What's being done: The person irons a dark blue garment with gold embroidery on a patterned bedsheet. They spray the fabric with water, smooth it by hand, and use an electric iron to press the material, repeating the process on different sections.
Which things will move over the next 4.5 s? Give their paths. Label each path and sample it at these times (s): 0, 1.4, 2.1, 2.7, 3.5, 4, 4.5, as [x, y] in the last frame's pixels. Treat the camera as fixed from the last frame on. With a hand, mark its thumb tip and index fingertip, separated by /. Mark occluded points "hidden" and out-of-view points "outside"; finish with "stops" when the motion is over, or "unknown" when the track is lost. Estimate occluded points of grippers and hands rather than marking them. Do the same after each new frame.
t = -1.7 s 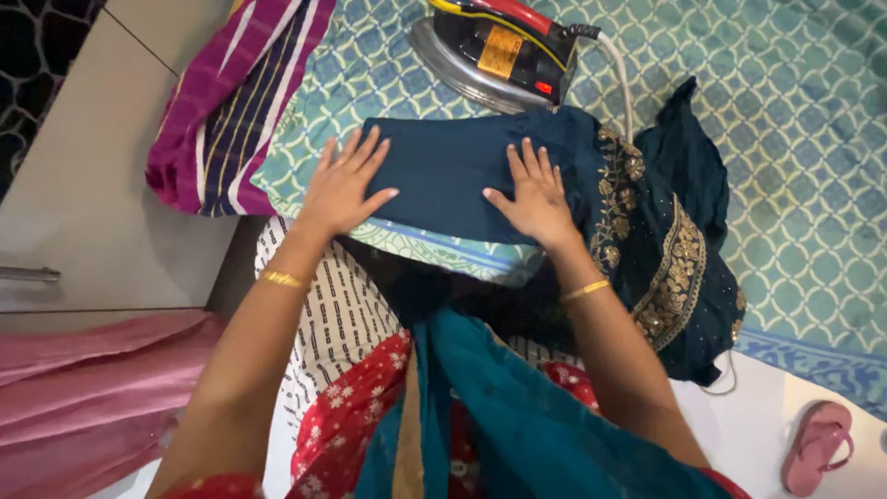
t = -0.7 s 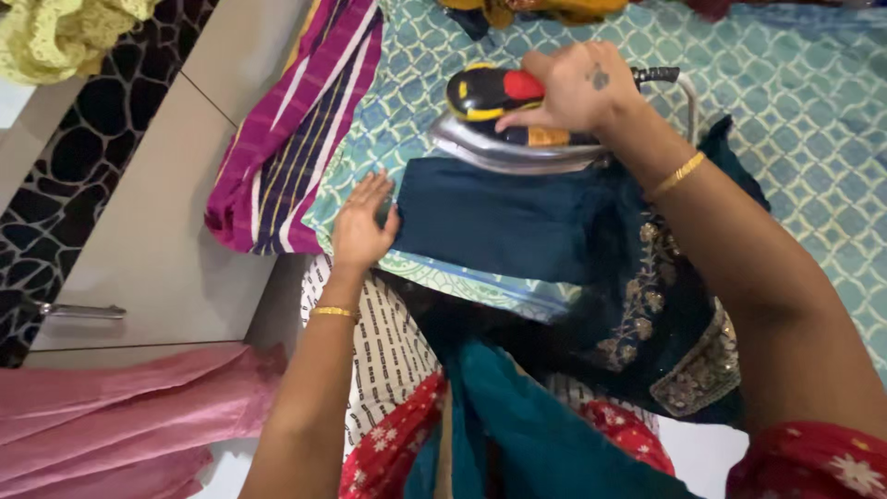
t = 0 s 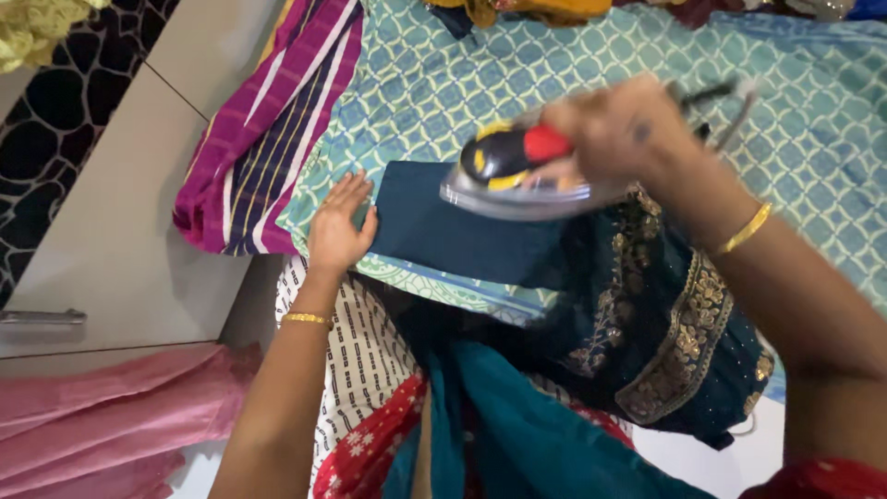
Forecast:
black, red and yellow electric iron: [541, 173] [474, 202] [458, 172] [459, 171] [466, 176] [495, 226] [491, 150]
left hand: [370, 207]/[370, 184] [354, 207]/[359, 190] [378, 223]/[367, 225] stops
right hand: [552, 187]/[557, 128] [450, 202]/[488, 167] [425, 152]/[474, 136] [427, 147]/[474, 133] [430, 161]/[473, 137] [470, 223]/[513, 198] [459, 124]/[503, 112]

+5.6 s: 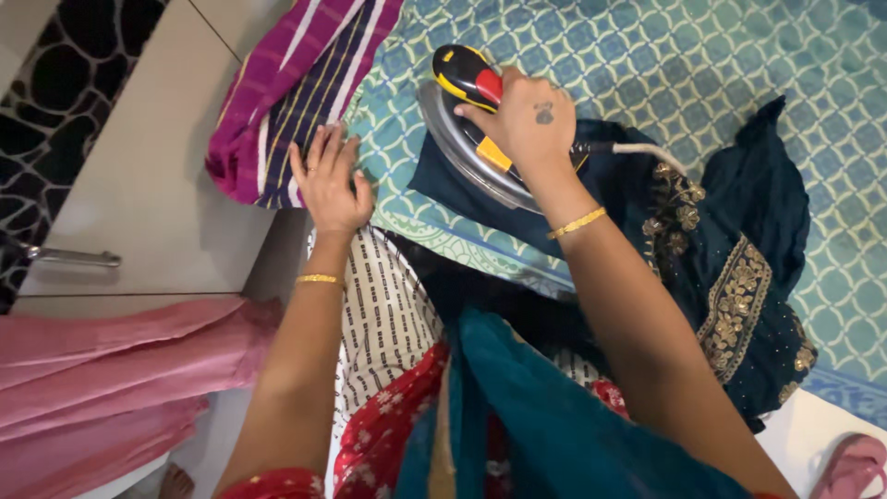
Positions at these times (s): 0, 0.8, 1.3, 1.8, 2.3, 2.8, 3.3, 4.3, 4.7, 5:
black, red and yellow electric iron: [491, 139] [480, 206] [486, 164] [486, 122] [528, 220] [568, 130] [565, 171] [557, 161] [556, 174] [552, 159]
left hand: [358, 170]/[354, 139] [341, 164]/[333, 133] stops
right hand: [456, 114]/[505, 92] [445, 204]/[495, 178] [453, 143]/[505, 128] [451, 95]/[500, 83] [500, 210]/[551, 195] [554, 79]/[602, 79] [554, 133]/[601, 141] [542, 123]/[591, 124] [540, 141]/[589, 146] [529, 123]/[578, 116]

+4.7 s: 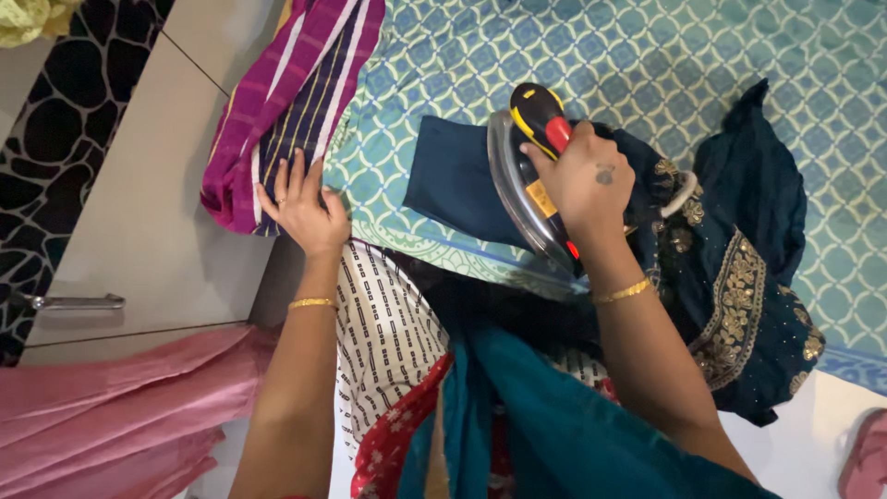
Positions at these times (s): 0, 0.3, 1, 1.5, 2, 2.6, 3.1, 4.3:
black, red and yellow electric iron: [543, 183] [538, 169] [487, 170] [468, 207] [494, 187] outside [632, 23] hidden
dark blue garment with gold embroidery: [660, 255] [660, 255] [660, 255] [660, 255] [660, 255] [660, 255] [660, 255] [775, 298]
left hand: [329, 189]/[321, 162] [327, 188]/[321, 160] [326, 189]/[318, 161] [327, 191]/[320, 163] [332, 196]/[324, 167] [326, 203]/[321, 168] [323, 203]/[320, 168] [422, 277]/[437, 257]
right hand: [525, 152]/[574, 153] [513, 136]/[560, 125] [454, 157]/[500, 133] [439, 207]/[479, 176] [475, 195]/[487, 146] outside [649, 18]/outside [485, 336]/[480, 310]

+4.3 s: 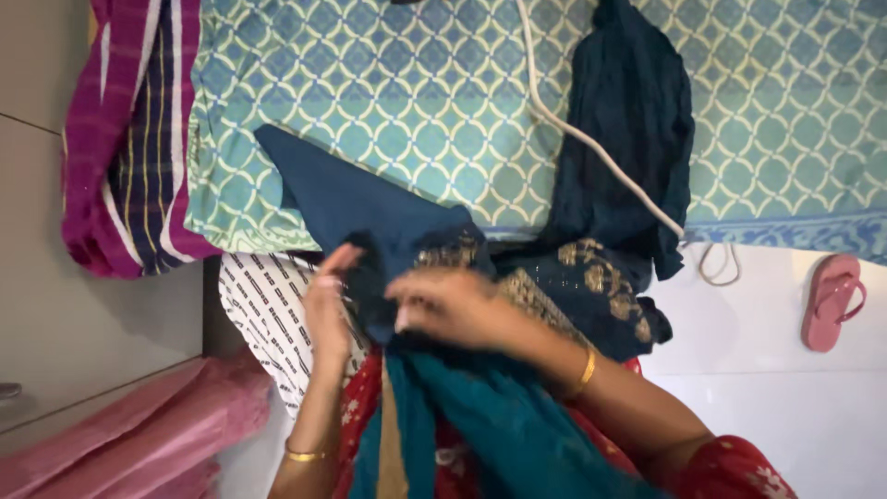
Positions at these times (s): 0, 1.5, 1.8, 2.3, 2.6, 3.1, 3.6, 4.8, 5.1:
dark blue garment with gold embroidery: [499, 270] [389, 271] [398, 243] [391, 258] [370, 272] [247, 459] [265, 425] [358, 277] [366, 267]
left hand: [331, 274]/[347, 246] [200, 270]/[174, 250] [255, 334]/[264, 301] [403, 276]/[404, 267] [274, 268]/[282, 268] [205, 201]/[231, 215] [198, 199]/[214, 195] [342, 195]/[317, 148] [331, 182]/[334, 169]
right hand: [404, 318]/[393, 292] [480, 295]/[474, 225] [475, 236]/[474, 233] [509, 237]/[515, 180] [598, 156]/[616, 118] [512, 393]/[498, 381] [423, 283]/[421, 250] [575, 151]/[552, 155] [584, 150]/[597, 148]

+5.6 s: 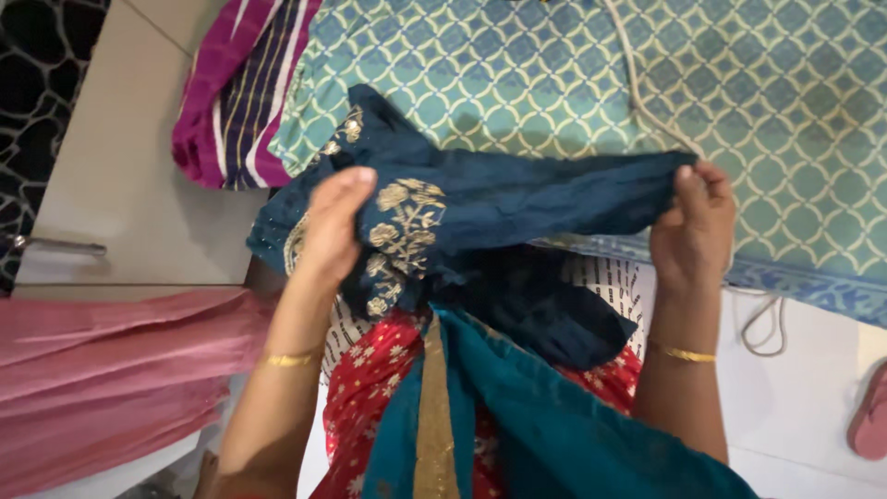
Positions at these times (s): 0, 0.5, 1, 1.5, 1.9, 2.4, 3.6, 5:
dark blue garment with gold embroidery: [443, 229] [444, 221] [428, 231] [414, 192] [434, 178] [426, 156] [413, 200] [431, 171]
left hand: [372, 179]/[382, 172] [387, 161]/[375, 137] [246, 184]/[231, 164] [373, 112]/[331, 44] [423, 84]/[397, 34] [468, 201]/[470, 196] [432, 151]/[445, 136] [421, 39]/[402, 39]
right hand: [687, 178]/[701, 169] [606, 195]/[618, 159] [615, 201]/[667, 142] [579, 173]/[642, 129] [615, 129]/[657, 107] [608, 132]/[644, 83] [615, 123]/[650, 73] [609, 139]/[659, 99]

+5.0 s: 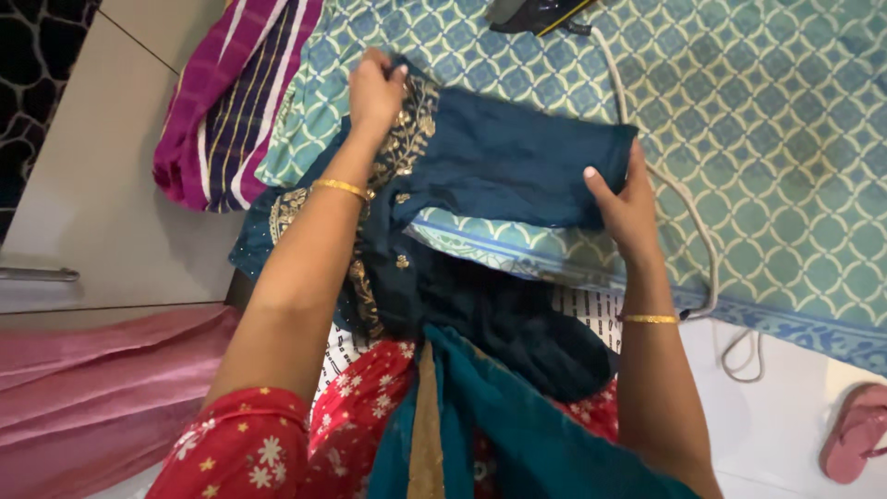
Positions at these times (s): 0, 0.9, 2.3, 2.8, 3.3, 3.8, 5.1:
dark blue garment with gold embroidery: [416, 194] [413, 183] [395, 202] [397, 221] [408, 201] [408, 195] [388, 246]
left hand: [406, 68]/[387, 68] [400, 56]/[387, 49] [434, 195]/[430, 178] [436, 234]/[439, 211] [423, 87]/[394, 56] [397, 63]/[386, 51] [475, 208]/[450, 144]
right hand: [586, 165]/[629, 130] [480, 146]/[474, 124] [516, 144]/[546, 94] [517, 143]/[547, 94] [540, 142]/[542, 112] [532, 146]/[557, 108] [465, 288]/[467, 262]

